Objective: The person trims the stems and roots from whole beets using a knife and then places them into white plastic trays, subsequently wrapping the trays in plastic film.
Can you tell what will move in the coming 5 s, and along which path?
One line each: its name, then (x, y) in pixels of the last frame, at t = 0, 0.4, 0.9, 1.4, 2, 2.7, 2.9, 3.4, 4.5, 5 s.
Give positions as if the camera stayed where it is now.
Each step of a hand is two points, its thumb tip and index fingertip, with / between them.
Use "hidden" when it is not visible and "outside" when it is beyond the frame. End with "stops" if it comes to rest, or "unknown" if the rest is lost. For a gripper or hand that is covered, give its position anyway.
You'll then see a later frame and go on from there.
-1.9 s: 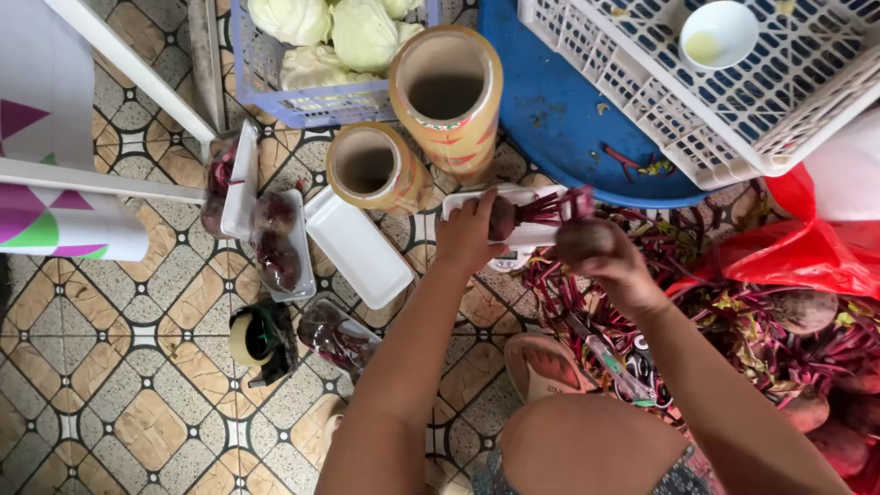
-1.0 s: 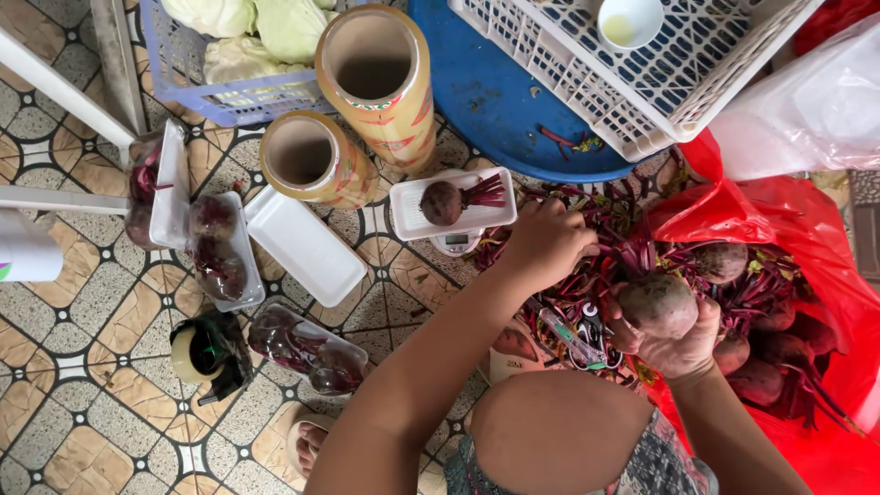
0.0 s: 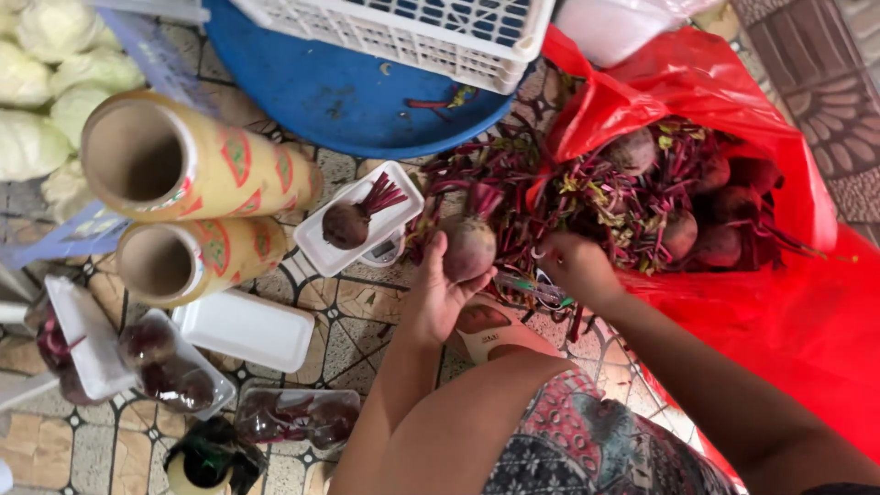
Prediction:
large beet with trimmed stems: (466, 247) (469, 254) (479, 256) (481, 257) (490, 261) (496, 266) (493, 266) (480, 264) (404, 221) (400, 216)
green-handled utility knife: (536, 287) (528, 273) (580, 255) (554, 260) (537, 255) (530, 251) (527, 252) (548, 250) hidden hidden
left hand: (442, 229)/(465, 239) (475, 257)/(454, 233) (505, 270)/(467, 231) (509, 278)/(470, 236) (519, 286)/(479, 236) (522, 290)/(477, 240) (519, 288)/(475, 243) (489, 265)/(468, 247) (370, 252)/(339, 208) (352, 269)/(322, 226)
right hand: (538, 261)/(541, 252) (540, 297)/(536, 273) (589, 254)/(565, 251) (563, 281)/(556, 253) (559, 270)/(549, 250) (554, 277)/(534, 239) (549, 277)/(533, 245) (547, 268)/(552, 249) (409, 243)/(389, 202) (411, 237)/(388, 201)

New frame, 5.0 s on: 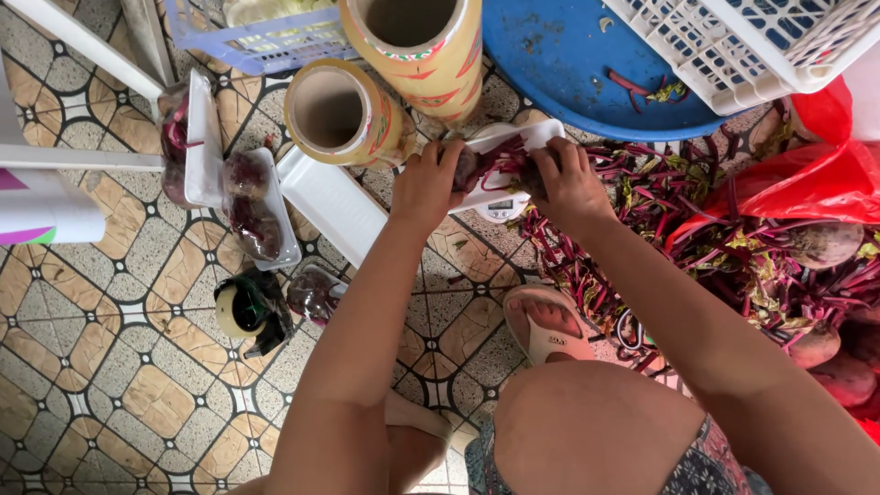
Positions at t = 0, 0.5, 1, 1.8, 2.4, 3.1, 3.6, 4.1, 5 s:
small dark beet with trimmed stems: (465, 168) (469, 152) (458, 150) (458, 149) (447, 151) stops
white foam tray for beets: (500, 168) (497, 167) (492, 168) (495, 165) (450, 194) stops
large Bliss plastic film roll: (419, 48) (419, 48) (419, 48) (419, 48) (419, 48) outside outside outside outside
left hand: (460, 199)/(458, 143) (460, 179)/(464, 123) (455, 190)/(435, 123) (447, 198)/(425, 144) (376, 232)/(370, 216) outside outside outside outside
right hand: (533, 198)/(537, 151) (538, 195)/(531, 149) (538, 198)/(533, 128) (548, 199)/(548, 126) (460, 85)/(455, 32) outside outside outside outside

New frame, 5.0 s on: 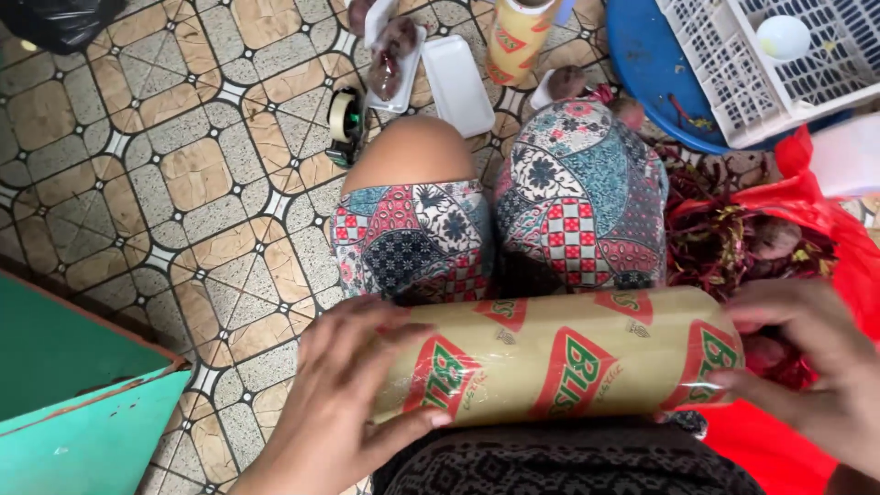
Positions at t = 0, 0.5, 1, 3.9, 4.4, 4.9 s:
large beet with trimmed stems: (626, 113) (626, 113) (626, 113) (639, 131) (738, 139) (750, 349)
small dark beet with trimmed stems: (567, 83) (567, 83) (567, 83) (609, 65) (624, 72) (553, 373)
white foam tray for beets: (545, 94) (545, 94) (545, 94) (611, 94) (648, 128) (631, 390)
large Bliss plastic film roll: (550, 357) (543, 359) (545, 353) (543, 318) (555, 334) (575, 361)
left hand: (449, 418)/(428, 331) (482, 398)/(471, 379) (540, 401)/(552, 347) unknown
right hand: (713, 383)/(724, 321) (636, 384)/(641, 374) (655, 380)/(665, 390) (649, 128)/(638, 113) (770, 138)/(714, 106) (772, 361)/(657, 277)

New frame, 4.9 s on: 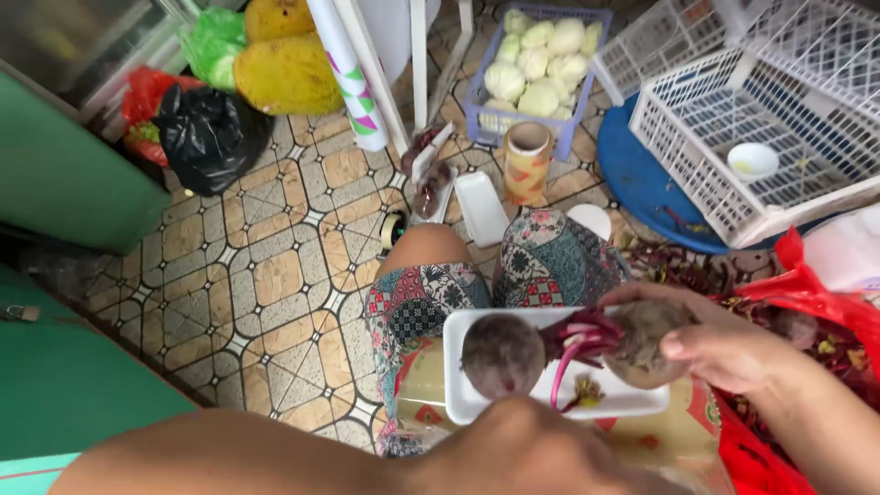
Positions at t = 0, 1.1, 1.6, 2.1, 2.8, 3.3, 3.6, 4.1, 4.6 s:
large beet with trimmed stems: (646, 344) (629, 386) (629, 386) (624, 397) (637, 446) (645, 490) outside (649, 492) (595, 407)
small dark beet with trimmed stems: (502, 355) (479, 393) (479, 393) (474, 387) (477, 432) (469, 491) outside (474, 485) (445, 409)
white foam tray for beets: (557, 368) (546, 385) (546, 385) (546, 382) (556, 419) (548, 461) outside (553, 459) (523, 385)
large Bliss plastic film roll: (557, 419) (557, 419) (557, 419) (557, 419) (557, 419) (557, 419) (557, 419) (557, 419) (542, 330)
left hand: outside (561, 260)/(544, 257) (583, 278)/(551, 268) (492, 289)/(496, 322) (477, 327)/(475, 357) (447, 388)/(455, 409) (462, 428)/(494, 424) (426, 408)/(496, 416) (394, 341)/(480, 336)
right hand: (665, 353)/(600, 312) (648, 354)/(631, 342) (670, 275)/(670, 294) (660, 296)/(654, 316) (665, 331)/(662, 365) (653, 415)/(649, 414) (663, 446)/(646, 470) (716, 472)/(679, 472) (675, 320)/(690, 293)

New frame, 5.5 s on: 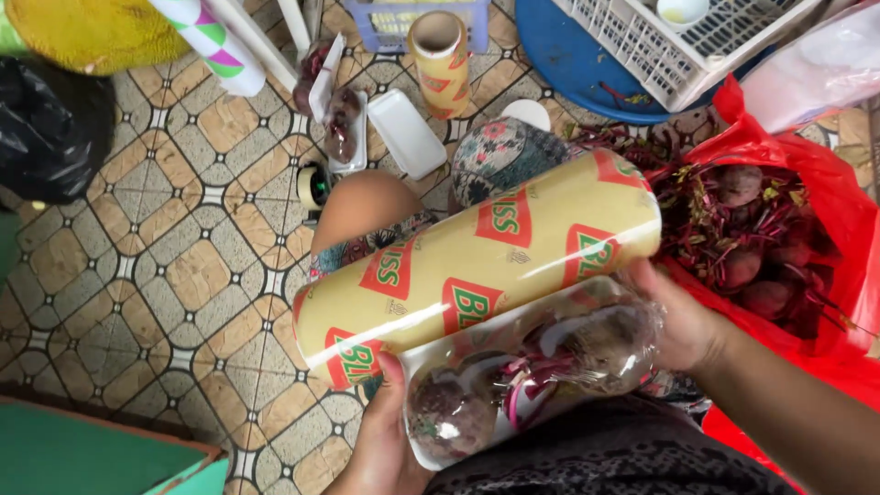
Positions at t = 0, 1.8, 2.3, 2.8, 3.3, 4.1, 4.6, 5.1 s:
large beet with trimmed stems: (605, 346) hidden hidden (632, 317) (648, 340) (629, 337) (617, 322) (653, 299)
small dark beet with trimmed stems: (451, 410) hidden hidden (455, 378) (467, 382) (439, 383) (440, 373) (475, 390)
white foam tray for beets: (529, 371) hidden hidden (541, 328) (554, 342) (541, 342) (540, 330) (570, 321)
large Bliss plastic film roll: (477, 268) hidden hidden (483, 231) (475, 249) (479, 250) (487, 208) (502, 177)
green-handled utility knife: hidden (630, 225) (676, 193) (809, 102) (743, 131) hidden hidden hidden
right hand: (638, 258)/(558, 280) (632, 236)/(641, 225) (627, 227)/(638, 214) (804, 134)/(758, 110) (699, 210)/(645, 216) (675, 142)/(682, 108) (544, 224)/(451, 223) (523, 218)/(504, 206)

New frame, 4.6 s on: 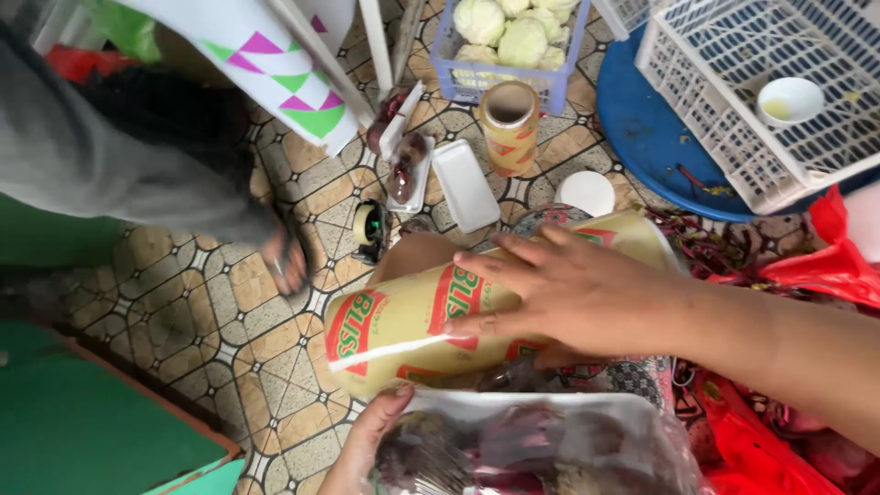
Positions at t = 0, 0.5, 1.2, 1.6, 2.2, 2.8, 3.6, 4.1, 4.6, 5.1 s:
large beet with trimmed stems: (601, 456) (642, 449) hidden hidden (638, 475) hidden hidden hidden hidden (609, 476)
small dark beet with trimmed stems: (419, 454) (446, 485) (437, 482) (433, 493) (429, 492) outside hidden hidden outside (393, 469)
white foam tray for beets: (523, 440) (553, 444) (567, 434) (544, 450) (548, 456) outside hidden hidden outside (499, 439)
large Bliss plastic film roll: (495, 305) (504, 289) (491, 298) (498, 307) (475, 321) (475, 329) (465, 320) (466, 322) (518, 368) hidden
left hand: (415, 393)/(436, 369) (429, 409)/(457, 409) (428, 415)/(482, 408) (419, 430)/(482, 422) (399, 430)/(448, 411) (380, 463)/(453, 455) unknown
right hand: (545, 338)/(448, 327) (512, 347)/(496, 329) (507, 340)/(525, 338) (502, 368)/(491, 363) (455, 376)/(413, 344) (524, 385)/(519, 394) (515, 407)/(484, 410) (471, 350)/(488, 338) (520, 434)/(443, 359) (588, 297)/(519, 361)

